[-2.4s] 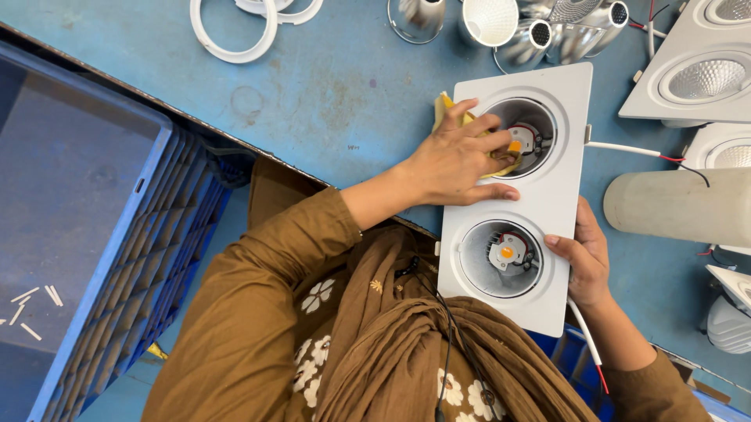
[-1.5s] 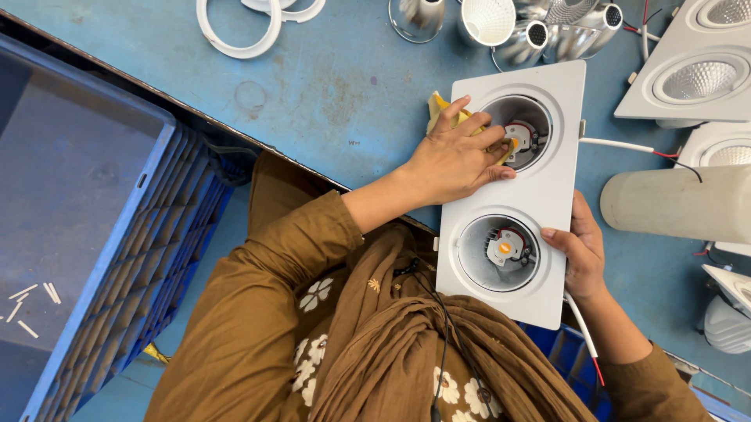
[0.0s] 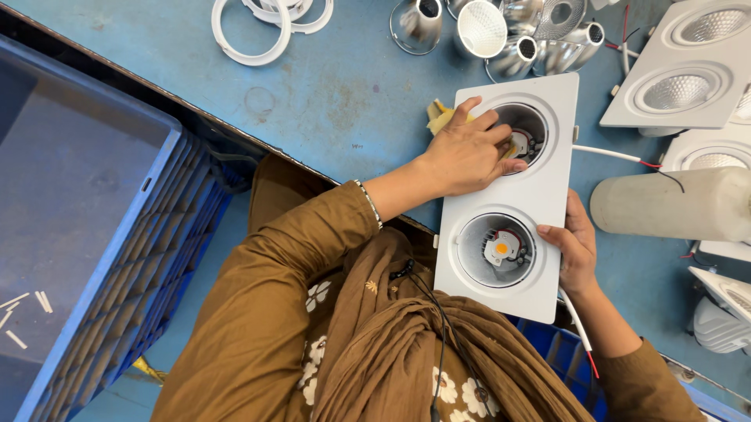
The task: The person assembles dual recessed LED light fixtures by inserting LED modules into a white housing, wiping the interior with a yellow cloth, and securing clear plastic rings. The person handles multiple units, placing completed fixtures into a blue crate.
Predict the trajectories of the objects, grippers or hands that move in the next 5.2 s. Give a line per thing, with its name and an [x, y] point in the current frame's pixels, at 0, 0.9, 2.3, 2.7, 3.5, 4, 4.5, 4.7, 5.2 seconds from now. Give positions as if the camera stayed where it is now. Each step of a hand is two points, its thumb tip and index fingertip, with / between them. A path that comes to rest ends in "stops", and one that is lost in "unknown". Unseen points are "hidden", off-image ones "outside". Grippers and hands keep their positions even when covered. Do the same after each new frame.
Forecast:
yellow cloth: [441, 116] [447, 115] [439, 121] [382, 68] [436, 95] stops
silver reflector cup: [417, 25] [417, 25] [417, 25] [417, 25] [441, 77] [456, 109] [540, 233] [529, 245] [529, 246]
left hand: [521, 172]/[493, 159] [520, 180]/[500, 166] [423, 81]/[456, 95] [377, 59]/[372, 54] unknown
right hand: [546, 232]/[543, 190] [548, 235]/[545, 193] [539, 232]/[536, 190] [542, 231]/[539, 190] [527, 228]/[523, 194] [527, 218]/[513, 207] [540, 216]/[521, 204] stops

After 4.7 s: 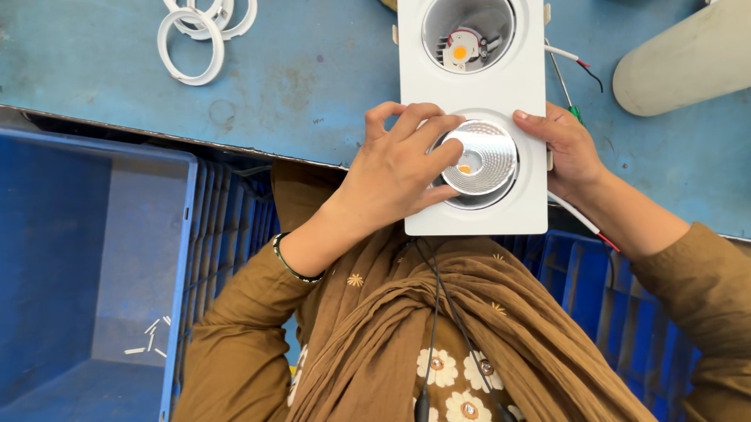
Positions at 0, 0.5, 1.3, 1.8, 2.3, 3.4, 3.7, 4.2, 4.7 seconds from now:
white dual light fixture: [473, 100] [470, 102] [469, 113] [468, 113] [469, 112] [456, 113] stops
silver reflector cup: [479, 157] [482, 158] [468, 162] [471, 163] [471, 166] [458, 182] stops
left hand: [458, 192]/[456, 152] [450, 174]/[464, 164] [447, 181]/[472, 159] [458, 192]/[473, 152] [454, 192]/[476, 158] outside outside outside [432, 15]/outside
right hand: [522, 114]/[499, 110] [519, 116]/[497, 112] [515, 118]/[496, 113] [515, 119]/[497, 113] [514, 122]/[496, 114] [503, 127]/[488, 119] [503, 131]/[487, 124] stops

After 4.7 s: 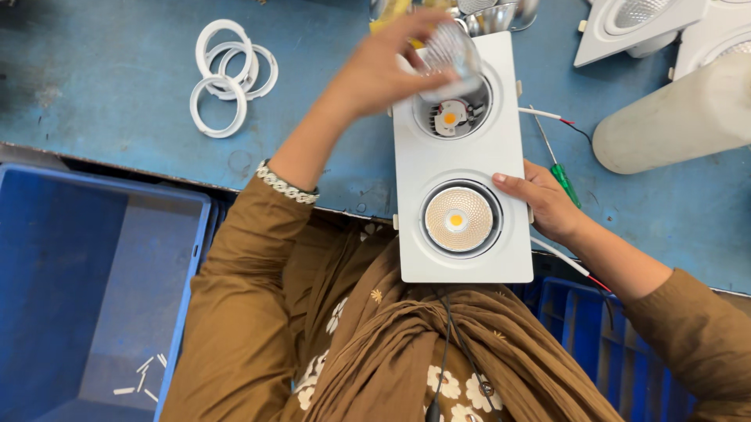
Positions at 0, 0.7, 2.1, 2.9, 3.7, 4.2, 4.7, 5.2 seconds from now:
white dual light fixture: [459, 161] [461, 162] [460, 164] [473, 159] [474, 158] [468, 166] [476, 159] [480, 154]
silver reflector cup: [447, 59] [455, 101] [451, 104] [466, 105] [469, 124] [470, 115] [484, 89] [484, 89]
left hand: [441, 81]/[431, 22] [447, 126]/[473, 91] [434, 74]/[432, 28] [448, 90]/[431, 28] [455, 86]/[431, 64] [459, 83]/[432, 61] [390, 52]/[381, 50] [253, 116]/[207, 68]
right hand: [501, 178]/[487, 171] [501, 180]/[487, 172] [521, 180]/[535, 168] [483, 153]/[480, 110] [482, 154]/[475, 125] [476, 156]/[463, 131] [511, 149]/[507, 146] [518, 145]/[506, 166]

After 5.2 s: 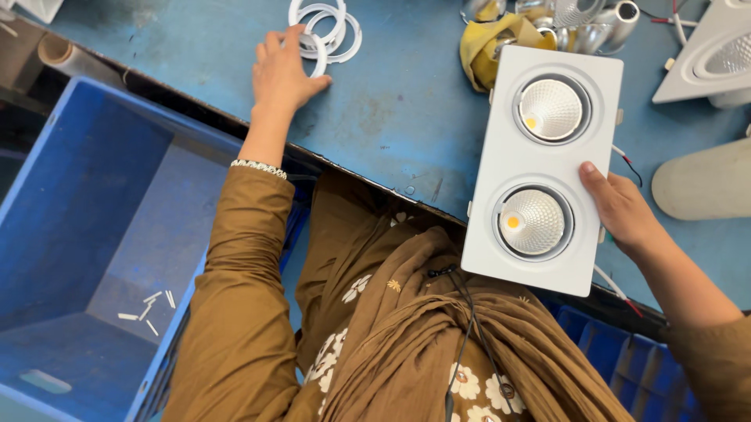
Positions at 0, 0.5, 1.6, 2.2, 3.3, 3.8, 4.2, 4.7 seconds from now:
white dual light fixture: [543, 168] [545, 170] [546, 141] [553, 112] [506, 114] [501, 118] [488, 121] [481, 124]
white plastic ring: [303, 56] [389, 94] [422, 168] [462, 133] [411, 111] [454, 25] [549, 167] [529, 170]
left hand: [328, 84]/[298, 27] [372, 71]/[392, 73] [399, 182]/[434, 133] [476, 162]/[453, 97] [409, 132]/[404, 89] [449, 49]/[456, 6] [540, 213]/[550, 129] [541, 214]/[530, 125]
right hand: [589, 167]/[567, 186] [591, 169]/[569, 187] [594, 155]/[560, 148] [678, 153]/[655, 157] [599, 75]/[575, 73] [588, 170]/[582, 146] [600, 166]/[579, 137] [586, 191]/[570, 156]

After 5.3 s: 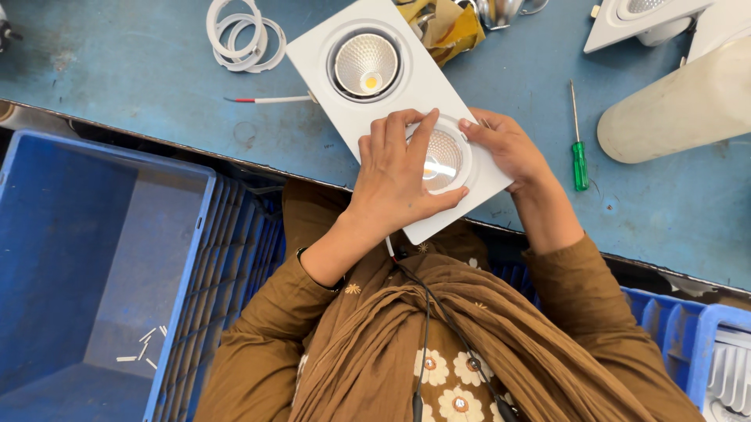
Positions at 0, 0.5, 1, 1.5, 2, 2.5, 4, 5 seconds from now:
white dual light fixture: [400, 114] [394, 114] [398, 106] [401, 100] [400, 105] [398, 102] [404, 98] [466, 125]
white plastic ring: [434, 156] [417, 161] [416, 154] [415, 148] hidden hidden [465, 186] [465, 186]
white plastic ring: [235, 26] [235, 26] [235, 26] hidden hidden hidden [240, 28] [274, 68]
white plastic ring: [241, 42] [241, 42] [241, 42] [241, 42] [241, 42] [241, 42] [241, 42] [270, 75]
left hand: [459, 195]/[431, 113] [434, 202]/[423, 119] [428, 198]/[430, 112] [442, 197]/[436, 100] [472, 131]/[427, 50] [477, 131]/[440, 58] [254, 53]/[247, 51] [288, 108]/[285, 88]
right hand: [468, 120]/[448, 115] [462, 136]/[443, 129] [461, 129]/[443, 122] [471, 121]/[445, 116] [496, 114]/[443, 114] [492, 110]/[438, 114] [453, 137]/[447, 120] [517, 166]/[513, 145]

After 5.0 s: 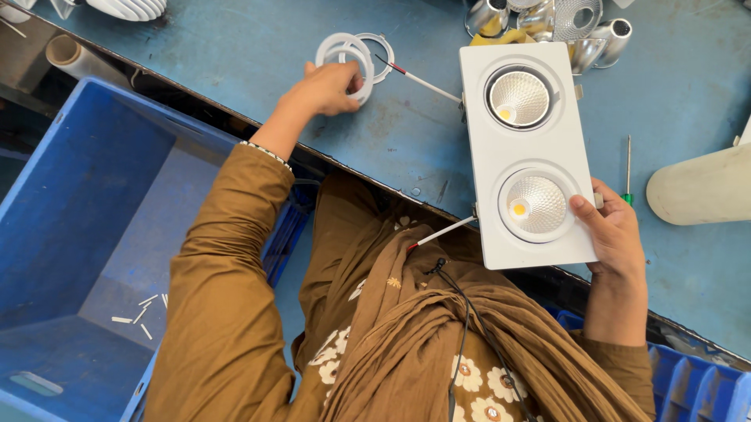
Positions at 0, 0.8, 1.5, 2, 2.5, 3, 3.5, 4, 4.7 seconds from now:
white dual light fixture: [527, 151] [526, 152] [525, 149] [522, 154] stops
white plastic ring: [345, 67] [379, 78] [307, 82] [309, 56] [522, 96] [514, 96] [518, 108] [510, 94] [519, 103]
white plastic ring: [345, 73] [375, 101] [368, 97] stops
left hand: [353, 106]/[354, 87] [392, 118]/[386, 100] [330, 117]/[319, 88] [337, 87]/[319, 23] [518, 137]/[534, 59] [504, 144]/[532, 67] [585, 83]/[565, 31] [583, 110]/[564, 36] [561, 75]/[550, 16]
right hand: [575, 198]/[570, 179] [572, 198]/[566, 178] [570, 196]/[565, 177] [570, 201]/[565, 181] [567, 203]/[561, 184] [560, 204]/[558, 185] [558, 203]/[556, 184] [555, 205]/[552, 186] [561, 203]/[556, 185]

